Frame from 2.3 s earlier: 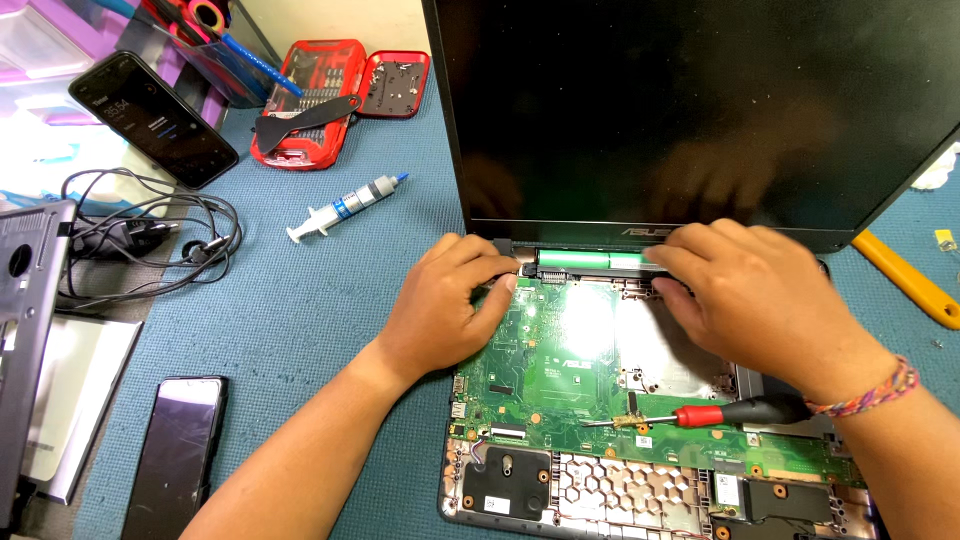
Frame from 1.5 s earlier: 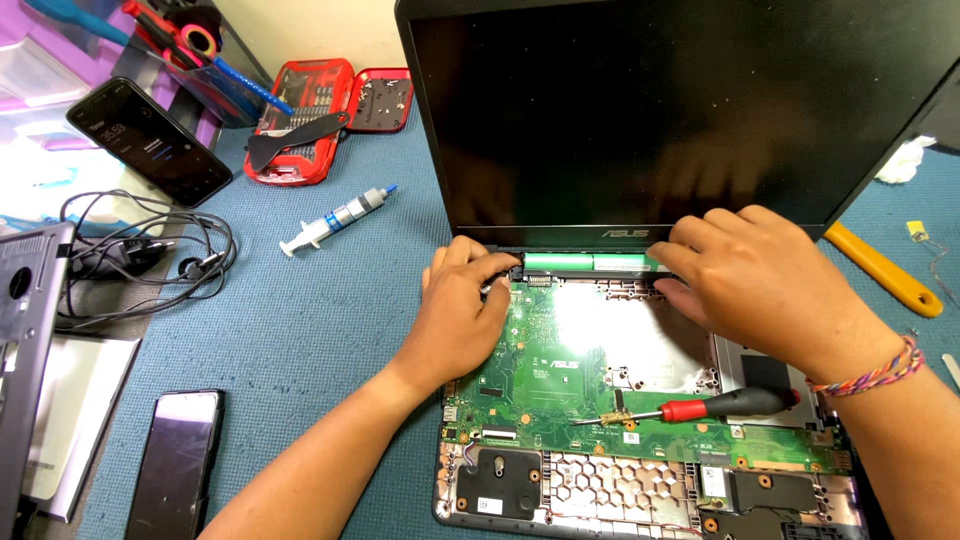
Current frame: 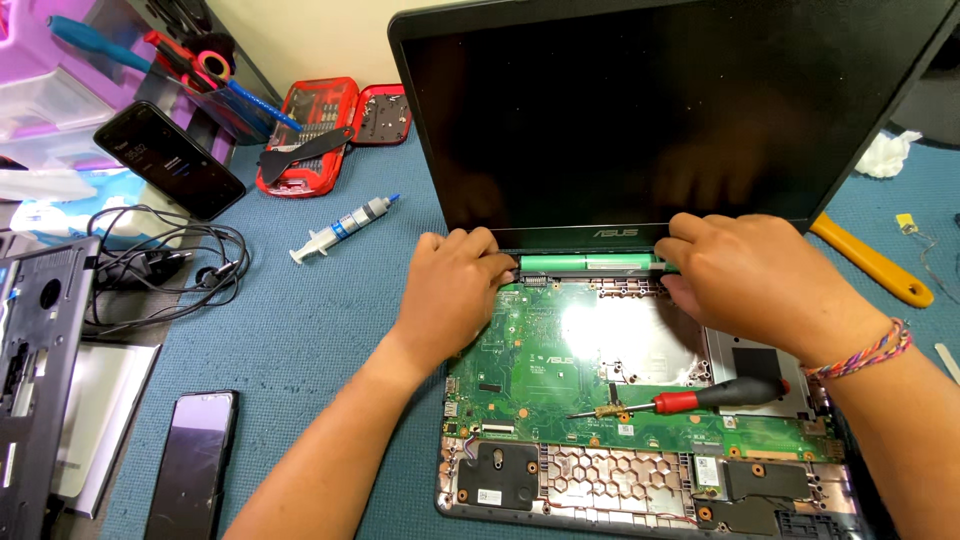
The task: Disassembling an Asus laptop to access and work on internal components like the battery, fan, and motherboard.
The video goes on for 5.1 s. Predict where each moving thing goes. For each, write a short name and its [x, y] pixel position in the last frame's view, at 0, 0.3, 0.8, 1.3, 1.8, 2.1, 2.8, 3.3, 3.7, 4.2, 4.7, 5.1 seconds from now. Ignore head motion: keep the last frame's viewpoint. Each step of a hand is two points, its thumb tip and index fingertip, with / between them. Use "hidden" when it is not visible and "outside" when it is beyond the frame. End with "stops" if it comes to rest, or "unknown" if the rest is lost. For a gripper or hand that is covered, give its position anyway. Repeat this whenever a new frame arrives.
green battery pack: [630, 266] [628, 262] [629, 261] [629, 261] [632, 257] [633, 256] [630, 256] [631, 256] [635, 253] [676, 245] [684, 257] [692, 264]
small silver metal bracket: hidden hidden hidden hidden hidden hidden hidden hidden hidden [495, 288] [495, 288] [487, 269]
left hand: [506, 268]/[511, 265] [506, 269]/[507, 267] [509, 272]/[510, 266] [512, 272]/[503, 264] [510, 271]/[507, 263] [508, 265]/[508, 266] [503, 260]/[512, 267] [505, 260]/[512, 270] [502, 249]/[509, 257] [482, 225]/[488, 237] [490, 311]/[492, 272] [491, 273]/[492, 251]
right hand: [670, 280]/[689, 272] [665, 283]/[682, 269] [664, 275]/[667, 264] [663, 276]/[668, 264] [665, 269]/[673, 258] [668, 272]/[672, 254] [668, 274]/[683, 258] [672, 273]/[673, 255] [674, 270]/[678, 263] [728, 268]/[727, 238] [699, 285]/[701, 252] [512, 301]/[513, 276]

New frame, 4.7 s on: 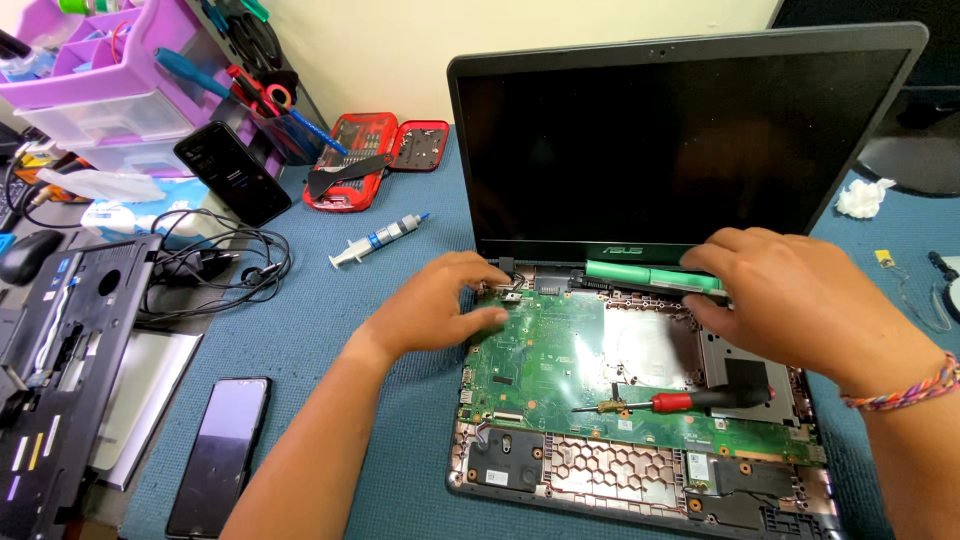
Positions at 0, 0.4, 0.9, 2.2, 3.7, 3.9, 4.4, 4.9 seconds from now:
small silver metal bracket: [513, 295] [505, 281] [519, 276] [517, 278] [516, 290] stops
left hand: [506, 316]/[509, 283] [508, 285]/[510, 265] [514, 277]/[518, 248] [515, 285]/[515, 252] [506, 293]/[489, 263] [505, 295]/[488, 260] [517, 296]/[486, 265] [513, 294]/[489, 268]
right hand: [693, 302]/[695, 274] [527, 307]/[528, 286] [525, 291]/[527, 282] [527, 287]/[531, 290] [525, 297]/[523, 289] [525, 292]/[519, 283] [527, 293]/[513, 274] [524, 291]/[512, 285]

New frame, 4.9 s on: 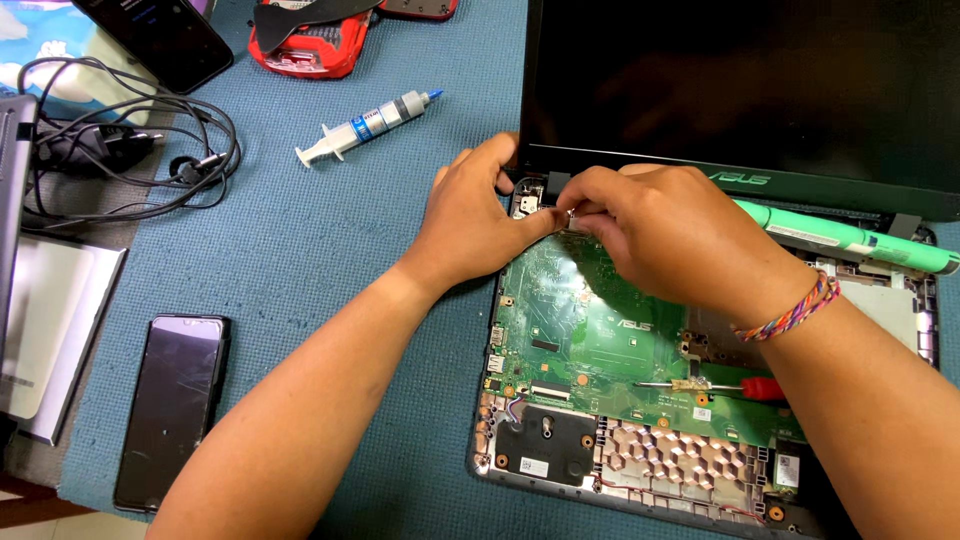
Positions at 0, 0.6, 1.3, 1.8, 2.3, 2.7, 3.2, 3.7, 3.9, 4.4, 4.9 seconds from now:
green battery pack: [801, 228] [801, 228] [801, 228] [801, 228] [801, 228] [801, 228] [801, 228] [801, 228] [801, 228] [800, 222] [780, 226]
small silver metal bracket: [570, 216] [574, 219] [565, 229] [568, 213] [567, 211] [570, 211] [579, 236] [580, 250] stops
left hand: [562, 222]/[530, 180] [566, 223]/[522, 182] [565, 221]/[532, 174] [563, 223]/[533, 179] [562, 221]/[523, 186] [561, 211]/[521, 186] [579, 235]/[519, 182] [576, 221]/[528, 157] [590, 231]/[522, 185] [568, 248]/[510, 159] [539, 224]/[505, 118]
right hand: [582, 220]/[566, 210] [583, 227]/[572, 210] [580, 233]/[568, 218] [584, 231]/[566, 198] [582, 236]/[567, 192] [585, 235]/[576, 191] [592, 321]/[581, 291] [776, 232]/[756, 181] [954, 223]/outside [814, 248]/[816, 203] [784, 263]/[784, 209]

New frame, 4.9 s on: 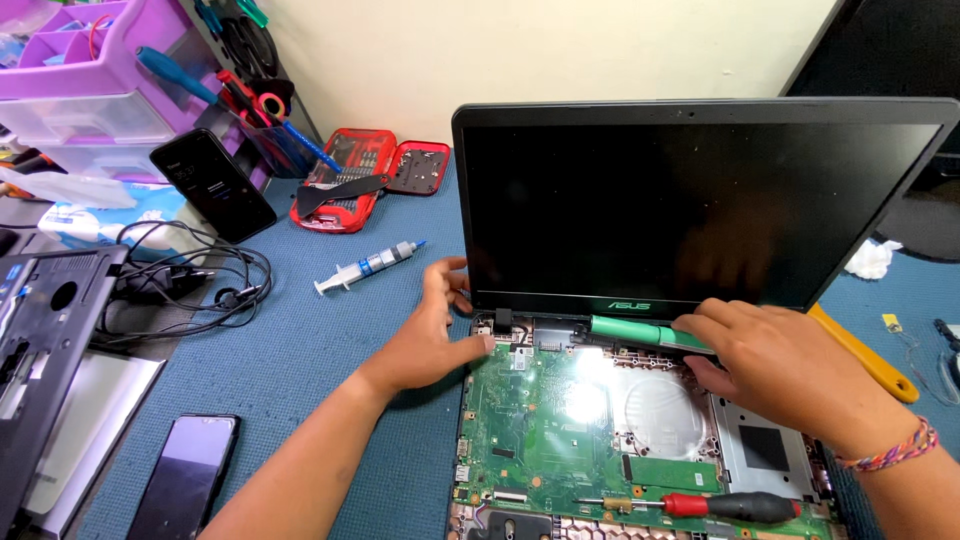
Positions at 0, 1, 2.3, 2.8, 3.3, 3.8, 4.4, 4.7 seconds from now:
green battery pack: [682, 339] [631, 331] stops
left hand: [493, 339]/[469, 264] [509, 328]/[525, 323] [507, 344]/[507, 345] [514, 346]/[507, 343] [510, 340]/[532, 314] [509, 338]/[529, 333] [518, 340]/[530, 327] [515, 336]/[528, 320]
right hand: [691, 369]/[684, 326] [651, 355]/[623, 317] [633, 355]/[622, 318] [643, 357]/[622, 316] [650, 351]/[619, 312] [643, 357]/[619, 324] [641, 360]/[613, 315] [649, 360]/[615, 313]

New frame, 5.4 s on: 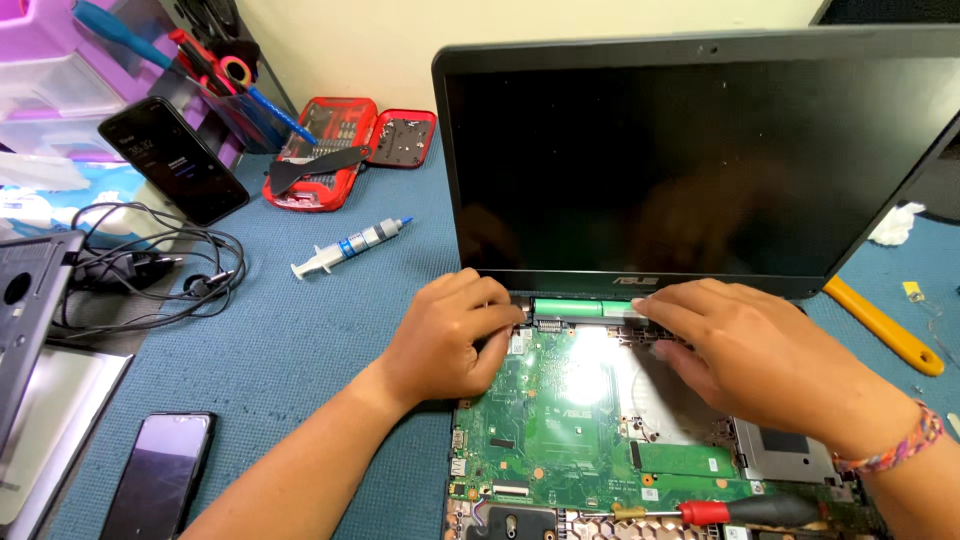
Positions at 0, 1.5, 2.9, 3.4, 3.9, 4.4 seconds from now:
red and black screwdriver: [706, 513] [712, 468] [678, 393] [677, 389] [643, 388] [669, 343]
left hand: [504, 322]/[520, 322] [508, 361]/[526, 332] [545, 376]/[542, 368] [581, 395]/[581, 381] [568, 386]/[568, 381] [497, 324]/[513, 304]
right hand: [666, 350]/[642, 305] [724, 488]/[750, 495] [705, 410]/[636, 385] [686, 413]/[639, 373] [657, 408]/[633, 378] [693, 370]/[671, 324]

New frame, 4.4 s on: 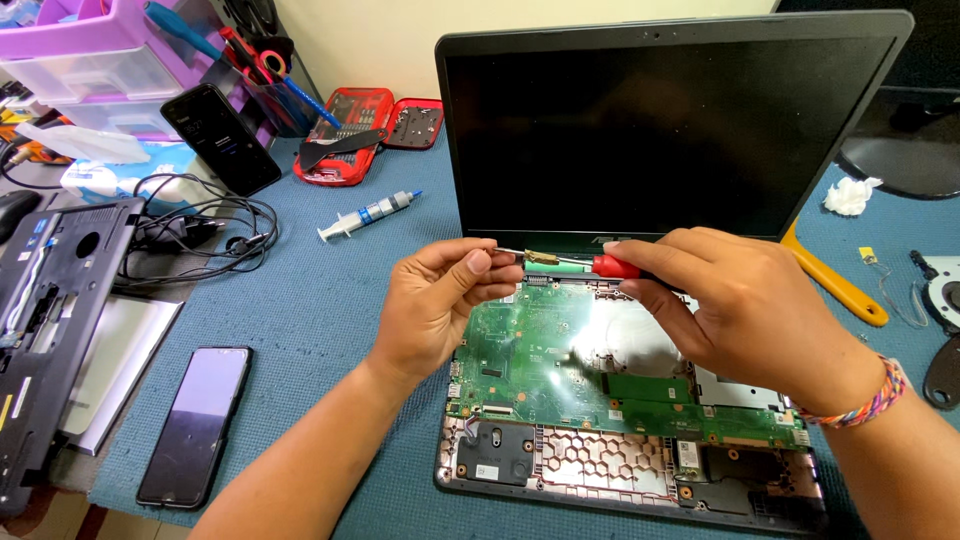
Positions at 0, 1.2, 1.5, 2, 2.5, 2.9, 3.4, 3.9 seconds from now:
red and black screwdriver: [615, 267] [594, 285] [637, 248] [679, 211] [625, 229] [619, 234] [606, 239] [616, 216]
tiny screw: [494, 249] [468, 253] [495, 205] [633, 270] [597, 275] hidden hidden hidden
left hand: [482, 259]/[496, 244] [469, 265]/[486, 248] [480, 265]/[496, 214] [590, 354]/[592, 308] [594, 360]/[594, 307] [594, 358]/[595, 305] [591, 323]/[591, 275] [638, 237]/[627, 229]
right hand: [631, 285]/[614, 248] [603, 300]/[578, 281] [672, 267]/[644, 232] [695, 181]/[765, 101] [636, 216]/[672, 152] [630, 222]/[660, 165] [620, 230]/[618, 173] [622, 193]/[627, 167]

